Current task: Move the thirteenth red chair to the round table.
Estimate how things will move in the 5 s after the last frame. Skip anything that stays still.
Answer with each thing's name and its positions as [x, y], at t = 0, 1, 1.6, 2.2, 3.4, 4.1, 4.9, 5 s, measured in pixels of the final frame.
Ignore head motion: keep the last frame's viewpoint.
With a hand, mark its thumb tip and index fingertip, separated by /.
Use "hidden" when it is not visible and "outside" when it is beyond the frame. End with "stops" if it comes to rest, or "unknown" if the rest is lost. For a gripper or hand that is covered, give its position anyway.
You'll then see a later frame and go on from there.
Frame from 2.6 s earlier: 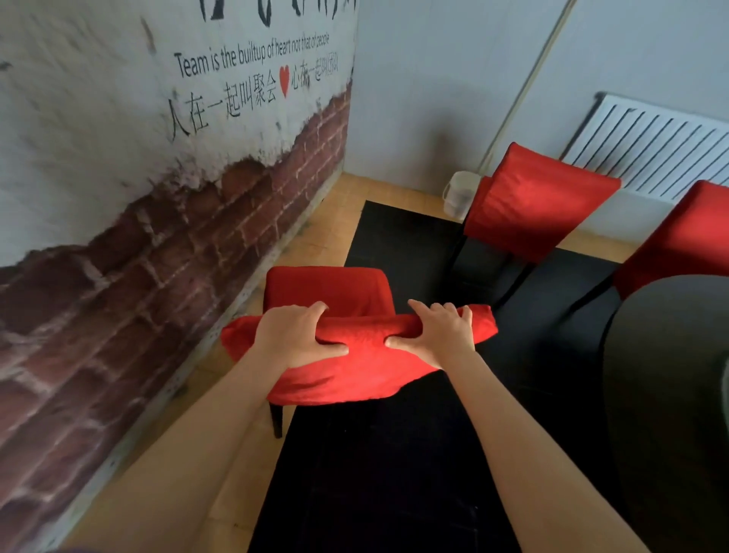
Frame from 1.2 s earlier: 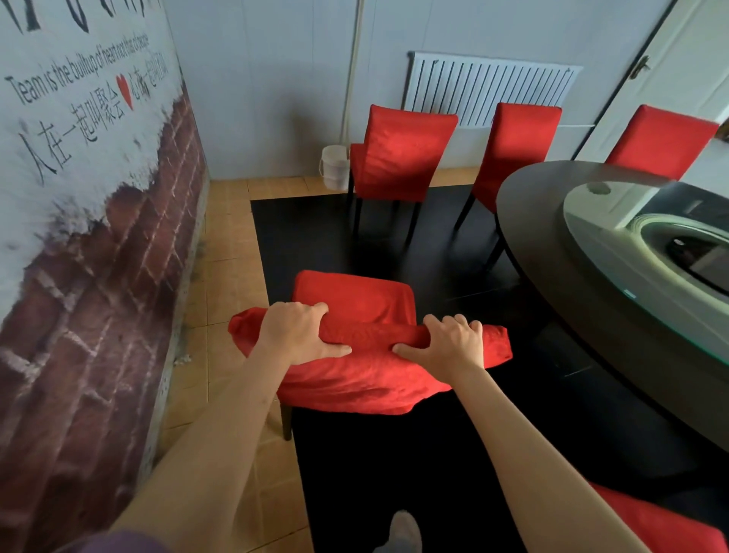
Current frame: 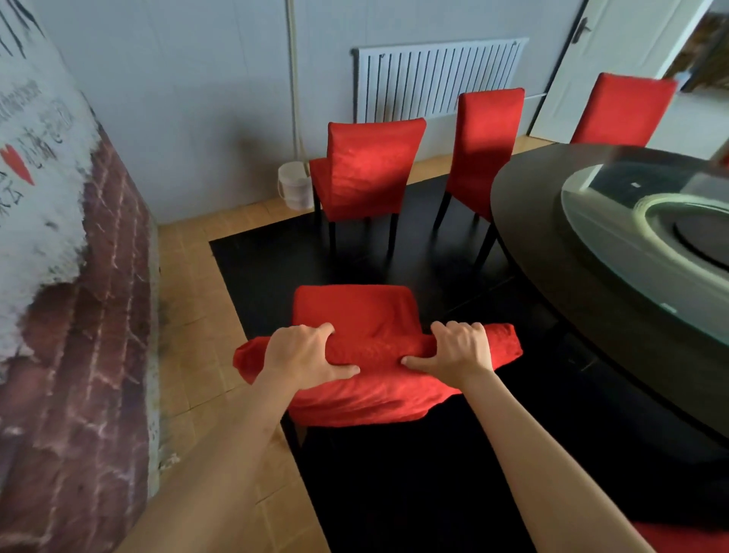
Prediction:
red covered chair: [367, 353] [351, 456] [397, 434] [399, 407] [474, 416] stops
left hand: [362, 365]/[331, 323] [321, 450]/[323, 384] [371, 415]/[363, 357] [377, 399]/[374, 354] [358, 234]/[373, 203] [300, 141]/[305, 121] [357, 123]/[352, 112] [364, 125]/[359, 114]
right hand: [400, 357]/[436, 339] [364, 499]/[431, 527] [409, 462]/[469, 493] [423, 441]/[477, 469] [394, 262]/[434, 247] [331, 156]/[355, 141] [378, 130]/[389, 116] [383, 130]/[392, 116]

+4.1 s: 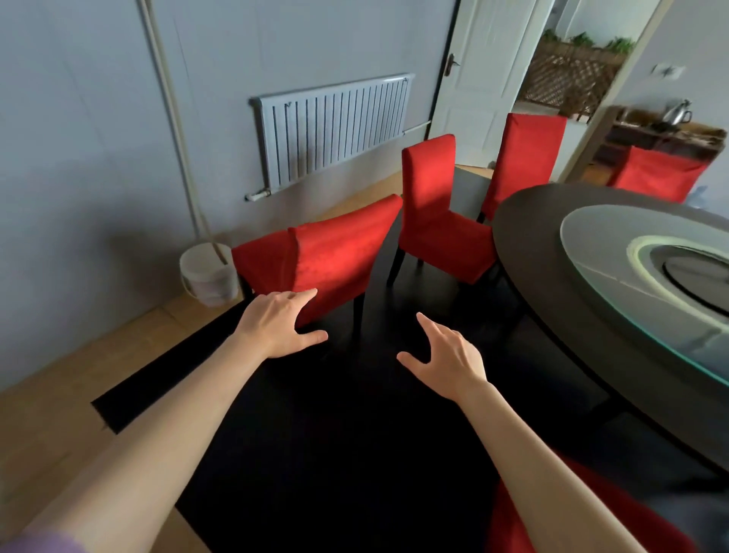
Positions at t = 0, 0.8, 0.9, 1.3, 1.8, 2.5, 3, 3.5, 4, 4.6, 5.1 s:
red covered chair: [325, 260] [325, 260] [325, 260] [323, 254] [325, 253] [348, 271] [346, 282] [332, 292] [318, 297] [301, 288] [332, 273]
left hand: [328, 329]/[315, 282] [340, 227]/[323, 208] [345, 225]/[329, 207] [345, 231]/[325, 218] [345, 230]/[326, 220] [327, 253]/[324, 241] [306, 264]/[315, 249] [280, 271]/[299, 257] [263, 262]/[293, 255] [258, 253]/[294, 253] [297, 245]/[326, 242]
right hand: [397, 350]/[419, 306] [372, 232]/[375, 208] [371, 226]/[372, 203] [359, 223]/[354, 205] [360, 222]/[358, 212] [352, 256]/[374, 248] [330, 268]/[363, 270] [297, 281]/[336, 291] [266, 275]/[303, 297] [254, 270]/[285, 299] [295, 259]/[321, 287]

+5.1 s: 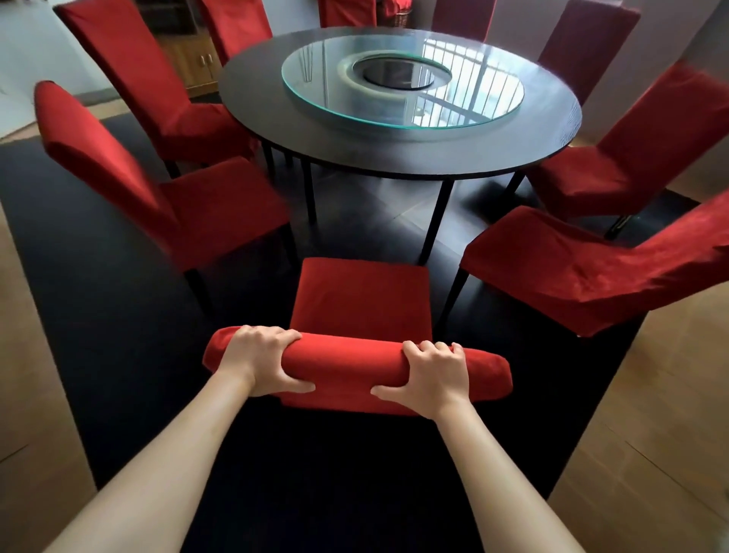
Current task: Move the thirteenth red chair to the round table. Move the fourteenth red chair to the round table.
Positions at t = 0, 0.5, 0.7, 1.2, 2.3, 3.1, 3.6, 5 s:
red covered chair: [359, 342] [347, 315] [346, 307] [334, 288] [329, 268] [331, 269] [144, 158] [144, 158]
left hand: [316, 383]/[303, 333] [301, 336]/[291, 295] [297, 323]/[290, 285] [276, 297]/[275, 262] [275, 271]/[278, 242] [258, 266]/[256, 220] [101, 220]/[80, 175] outside
right hand: [369, 386]/[409, 358] [349, 340]/[390, 321] [346, 328]/[386, 309] [321, 306]/[364, 284] [319, 290]/[362, 275] [303, 275]/[335, 241] [164, 223]/[193, 181] [21, 115]/[52, 89]

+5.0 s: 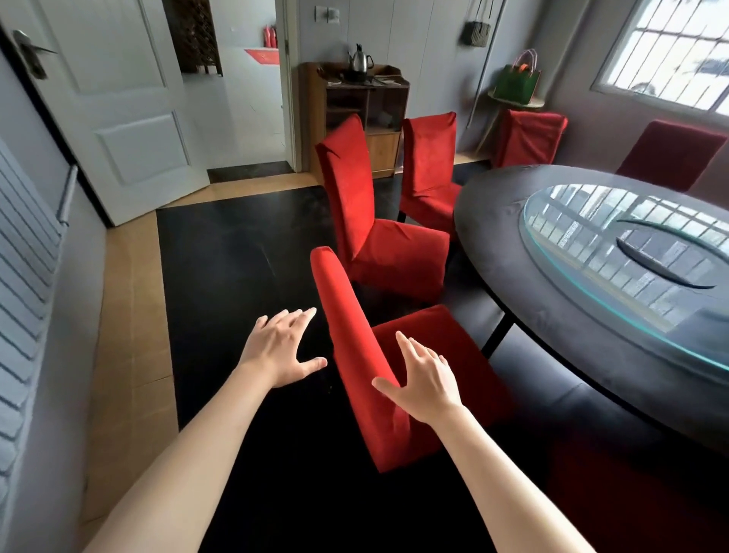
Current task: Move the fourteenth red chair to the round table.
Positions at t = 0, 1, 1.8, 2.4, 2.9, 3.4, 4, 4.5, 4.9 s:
red covered chair: [387, 359] [387, 359] [391, 370] [392, 375] [404, 377] [411, 381] [415, 383] [416, 392] [416, 392]
left hand: [325, 355]/[312, 301] [347, 313]/[365, 277] [321, 315]/[359, 296] [322, 309]/[359, 297] [342, 323]/[369, 304] [354, 333]/[376, 314] [356, 335]/[379, 307] [339, 290]/[364, 259] [301, 225]/[320, 197]
right hand: [373, 375]/[401, 326] [353, 337]/[397, 322] [334, 339]/[379, 356] [332, 338]/[369, 367] [355, 353]/[393, 377] [371, 359]/[412, 381] [375, 361]/[415, 378] [359, 325]/[403, 318] [317, 247]/[353, 237]

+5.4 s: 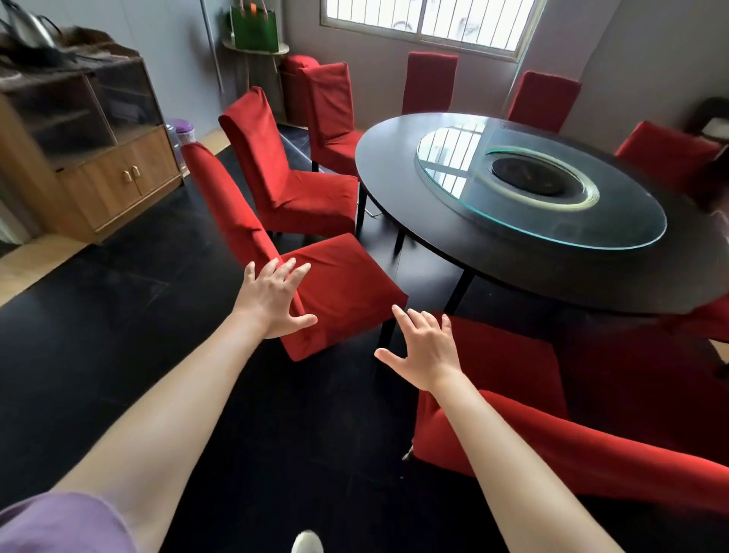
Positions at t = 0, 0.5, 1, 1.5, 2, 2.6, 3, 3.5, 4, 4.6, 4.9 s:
left hand: [317, 313]/[306, 257] [237, 255]/[230, 206] [146, 242]/[151, 196] [189, 204]/[201, 166] [217, 195]/[236, 170] [218, 197]/[243, 181] [220, 198]/[244, 180] [182, 154]/[200, 126] [152, 129]/[165, 103] [173, 98]/[183, 77] [176, 85]/[187, 67]
right hand: [376, 346]/[396, 302] [280, 280]/[310, 244] [192, 272]/[236, 238] [203, 225]/[242, 198] [224, 220]/[265, 206] [233, 223]/[275, 213] [233, 223]/[276, 212] [202, 189]/[239, 171] [162, 144]/[191, 123] [185, 106]/[208, 87] [184, 97]/[205, 80]

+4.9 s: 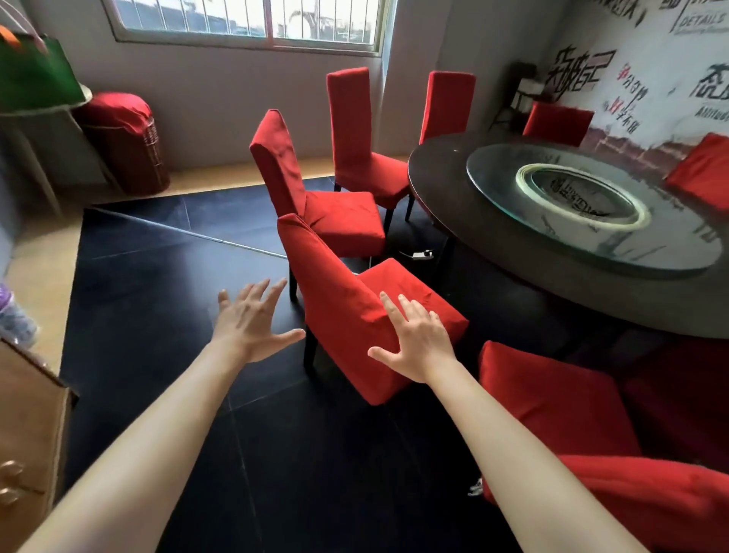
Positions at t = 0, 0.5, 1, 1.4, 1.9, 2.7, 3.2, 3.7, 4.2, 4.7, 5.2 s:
left hand: [305, 326]/[282, 272] [281, 292]/[278, 241] [304, 264]/[312, 222] [311, 265]/[332, 235] [305, 263]/[331, 247] [298, 269]/[322, 252] [298, 267]/[323, 251] [290, 259]/[316, 245] [293, 248]/[318, 236] [296, 241]/[319, 231] [297, 242]/[320, 231]
right hand: [368, 348]/[386, 290] [319, 320]/[354, 276] [331, 295]/[369, 261] [330, 290]/[373, 271] [330, 289]/[369, 278] [326, 291]/[363, 284] [323, 286]/[360, 285] [309, 279]/[346, 281] [309, 266]/[344, 266] stops

